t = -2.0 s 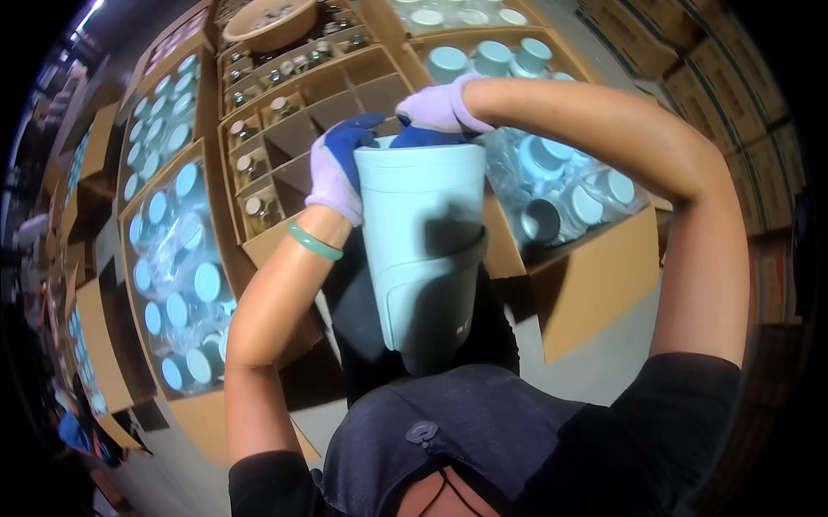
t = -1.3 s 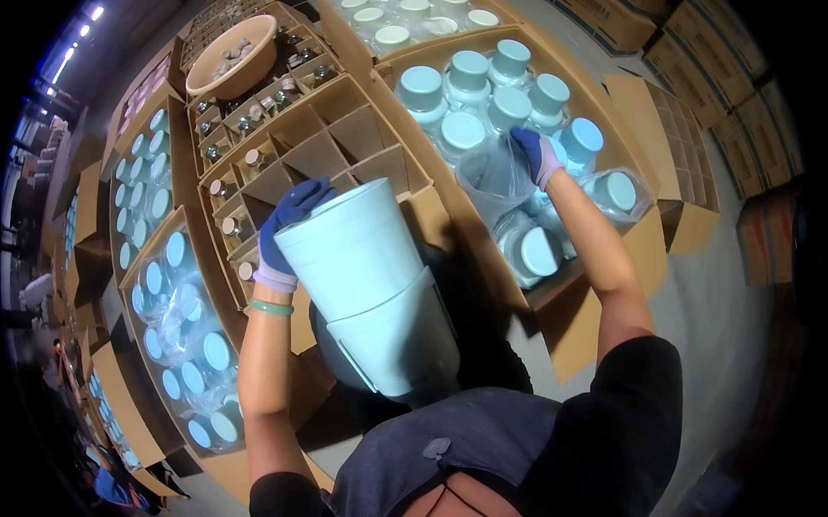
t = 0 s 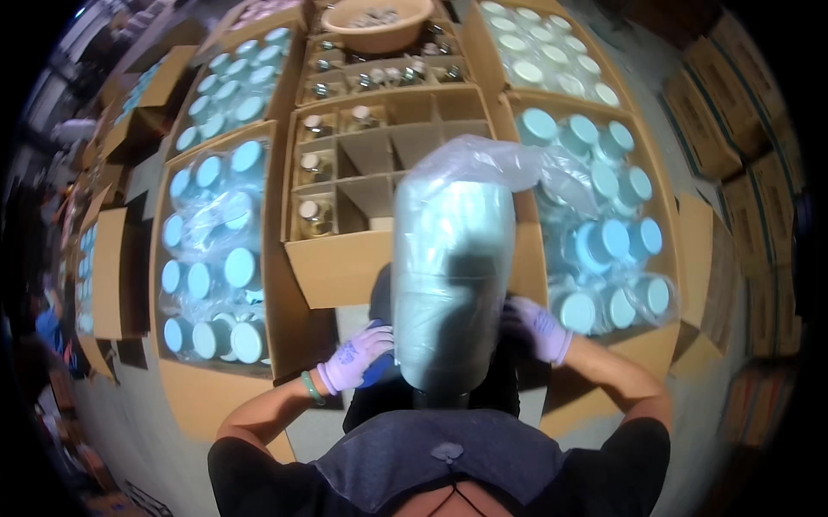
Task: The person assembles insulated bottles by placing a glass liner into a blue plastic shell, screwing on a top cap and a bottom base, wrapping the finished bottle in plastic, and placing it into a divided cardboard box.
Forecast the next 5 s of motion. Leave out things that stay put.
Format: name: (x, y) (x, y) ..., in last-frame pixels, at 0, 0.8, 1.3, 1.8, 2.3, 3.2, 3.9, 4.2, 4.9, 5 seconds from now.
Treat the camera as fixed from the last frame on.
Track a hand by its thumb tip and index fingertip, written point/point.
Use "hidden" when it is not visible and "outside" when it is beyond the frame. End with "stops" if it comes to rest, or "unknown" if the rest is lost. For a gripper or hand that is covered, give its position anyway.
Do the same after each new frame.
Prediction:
mint-green insulated bottle: (450, 284) (356, 392) (381, 293) (439, 237) (416, 230) (140, 309) (181, 328) stops
clear plastic bag: (472, 181) (444, 305) (425, 325) (417, 286) (379, 259) (153, 339) hidden hidden hidden hidden
light blue insulated bottle: (179, 333) (179, 333) (179, 333) (179, 333) (179, 333) (65, 431) (70, 450) (212, 438) (502, 277) (476, 293)
clear plastic bag: hidden hidden hidden (189, 346) (189, 346) hidden (71, 443) (131, 409) (456, 265) (429, 300)
left hand: (381, 365)/(395, 345) (326, 469)/(300, 467) (363, 221)/(346, 150) (227, 318)/(176, 272) (179, 347)/(174, 346) unknown
right hand: (516, 346)/(501, 331) (477, 292)/(441, 267) (499, 324)/(485, 322) (457, 288)/(483, 247) (434, 251)/(447, 219) (146, 277)/(141, 285) (194, 382)/(159, 345) (378, 399)/(323, 337) (566, 311)/(529, 271) (552, 320)/(533, 266)

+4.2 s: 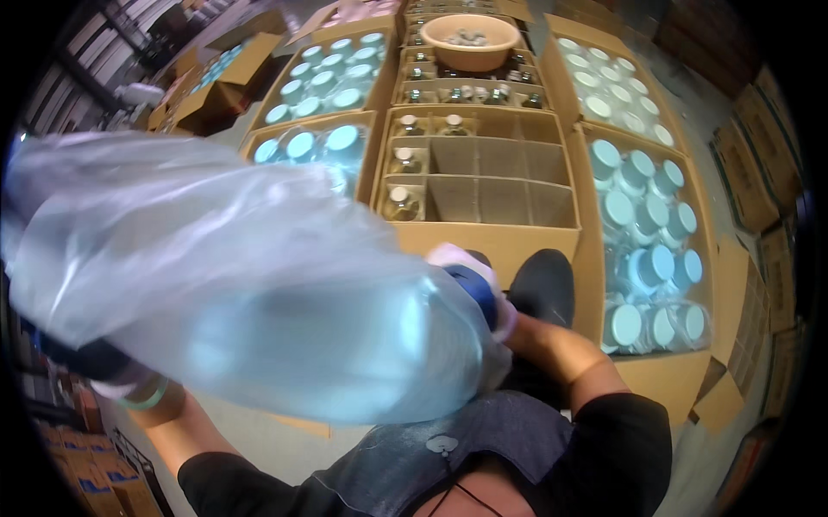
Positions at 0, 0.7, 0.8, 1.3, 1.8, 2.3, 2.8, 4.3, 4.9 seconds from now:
light blue insulated bottle: (317, 336) (604, 224) (589, 230) (482, 249) (508, 283) (549, 279) (511, 272) (513, 254) (514, 255)
clear plastic bag: (239, 278) (546, 166) (531, 182) (506, 227) (440, 286) (477, 235) (507, 193) (417, 263) (417, 263)
left hand: (92, 252)/(71, 172) (399, 24)/outside (392, 52)/outside (495, 207)/(479, 146) (448, 315)/(443, 267) (435, 223)/(461, 216) (488, 118)/(516, 134) (517, 190)/(514, 139) (519, 167)/(515, 117)
right hand: (471, 338)/(431, 274) (622, 284)/(593, 251) (613, 288)/(597, 248) (552, 315)/(579, 282) (554, 328)/(544, 310) (647, 328)/(652, 285) (521, 204)/(513, 175) (552, 162)/(531, 156) (555, 151)/(523, 152)

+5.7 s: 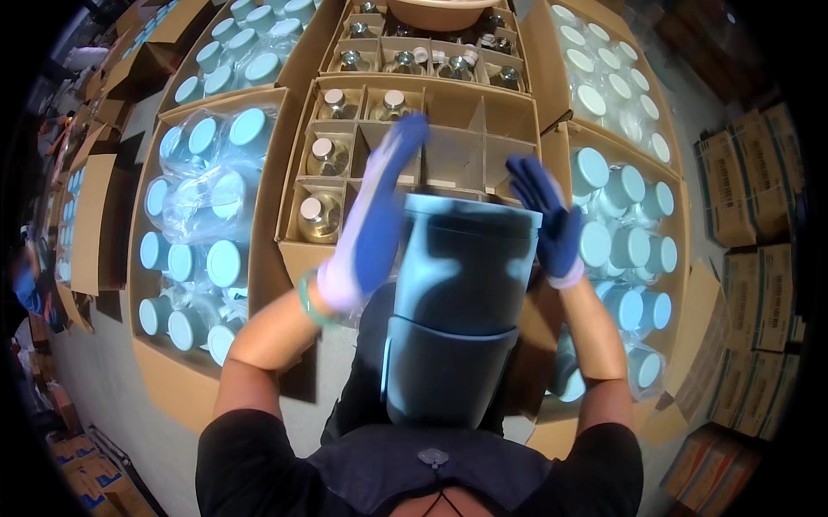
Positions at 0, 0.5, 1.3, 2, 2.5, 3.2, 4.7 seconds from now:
light blue insulated bottle: (455, 314) (455, 312) (455, 312) (455, 348) (441, 373) (458, 384) (458, 384)
round blue screw-on base: (474, 207) (497, 183) (492, 200) (492, 200) (492, 200) (549, 136) (630, 155)
silvered glass liner: (393, 105) (401, 102) (437, 40) (507, 203) (477, 298) (493, 306) (493, 306)
left hand: (434, 223)/(424, 149) (400, 102)/(390, 77) (434, 67)/(425, 4) (383, 175)/(427, 195) (438, 285)/(466, 257) (505, 142)/(497, 155) (608, 198)/(551, 44)
right hand: (544, 200)/(510, 169) (531, 176)/(513, 170) (514, 117)/(465, 127) (578, 229)/(536, 193) (561, 135)/(538, 160) (556, 164)/(567, 135) (665, 186)/(623, 47)

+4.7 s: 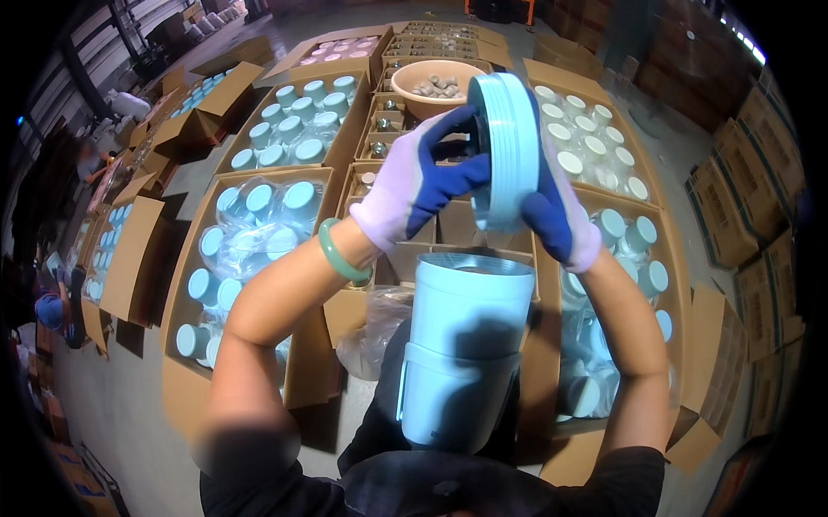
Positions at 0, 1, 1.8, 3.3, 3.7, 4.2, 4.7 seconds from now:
light blue insulated bottle: (463, 352) (464, 346) (460, 345) (463, 347) (481, 354) (506, 386) (495, 374)
clear plastic bag: (375, 333) (375, 333) (375, 333) (375, 333) (375, 333) (375, 333) (386, 306)
round blue screw-on base: (505, 153) (478, 246) (469, 251) (476, 256) (509, 264) (559, 308) (534, 285)
left hand: (498, 172)/(479, 120) (441, 240)/(457, 220) (425, 217)/(453, 224) (433, 210)/(467, 214) (469, 257)/(475, 256) (520, 302)/(531, 290) (435, 250)/(433, 222)
right hand: (525, 159)/(510, 109) (515, 273)/(490, 237) (533, 256)/(497, 237) (517, 263)/(487, 239) (512, 261)/(498, 256) (543, 302)/(551, 295) (547, 300)/(543, 293)

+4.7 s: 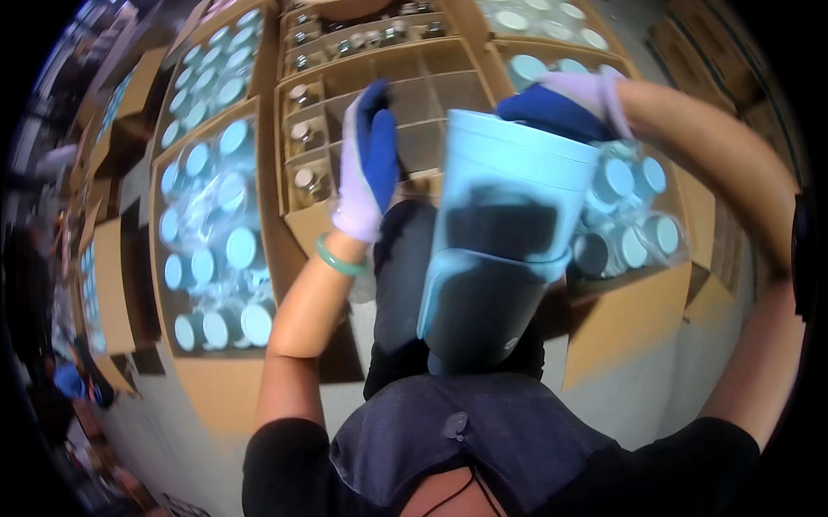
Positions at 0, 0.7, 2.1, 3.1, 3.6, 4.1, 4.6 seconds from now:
light blue insulated bottle: (502, 246) (501, 228) (475, 237) (436, 257) (502, 209) (666, 177) (625, 174)
clear plastic bag: (354, 180) (366, 127) (455, 115) (508, 272) (543, 243) (607, 222) (605, 198)
round blue screw-on base: (523, 132) (513, 121) (479, 124) hidden hidden hidden hidden
left hand: (393, 117)/(384, 90) (408, 53)/(430, 24) (406, 309)/(417, 284) (423, 255)/(452, 221) (512, 119)/(519, 77) (542, 177)/outside (370, 253)/(356, 219)
right hand: (542, 148)/(536, 142) (437, 79)/(407, 48) (538, 290)/(526, 275) (496, 231)/(490, 215) (533, 234)/(528, 197) (665, 240)/(665, 226) (595, 209)/(605, 201)

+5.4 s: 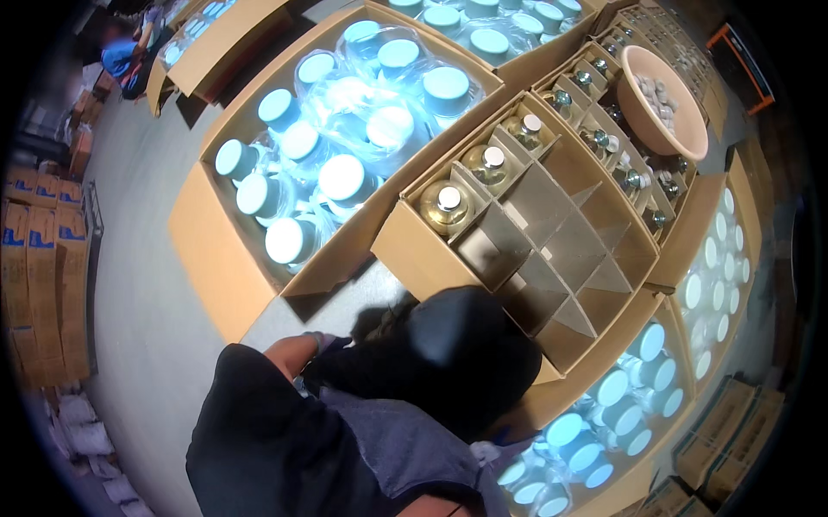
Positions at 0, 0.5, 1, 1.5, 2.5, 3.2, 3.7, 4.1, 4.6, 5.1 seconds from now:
light blue insulated bottle: (345, 184) (345, 184) (345, 184) (356, 182) (487, 407) (477, 358) (462, 404) (482, 372) (520, 383) (524, 378)
clear plastic bag: (339, 212) (339, 212) (339, 212) (352, 216) (417, 320) (592, 307) (541, 338) hidden hidden hidden
left hand: (350, 350)/(345, 354) (385, 303)/(386, 302) (333, 158)/(333, 153) (342, 208)/(338, 200) (411, 308)/(430, 305) (577, 220)/(593, 243) (543, 230)/(540, 267) (560, 231)/(566, 267) (564, 294)/(593, 253) (566, 316)/(627, 274)
right hand: (517, 435)/(537, 436) (525, 426)/(549, 428) (509, 442)/(535, 443) (485, 397)/(511, 387) (532, 474)/(584, 499) (433, 434)/(435, 425) (489, 366)/(487, 355) (586, 396)/(627, 372) (604, 313)/(609, 280) (620, 314)/(614, 278)

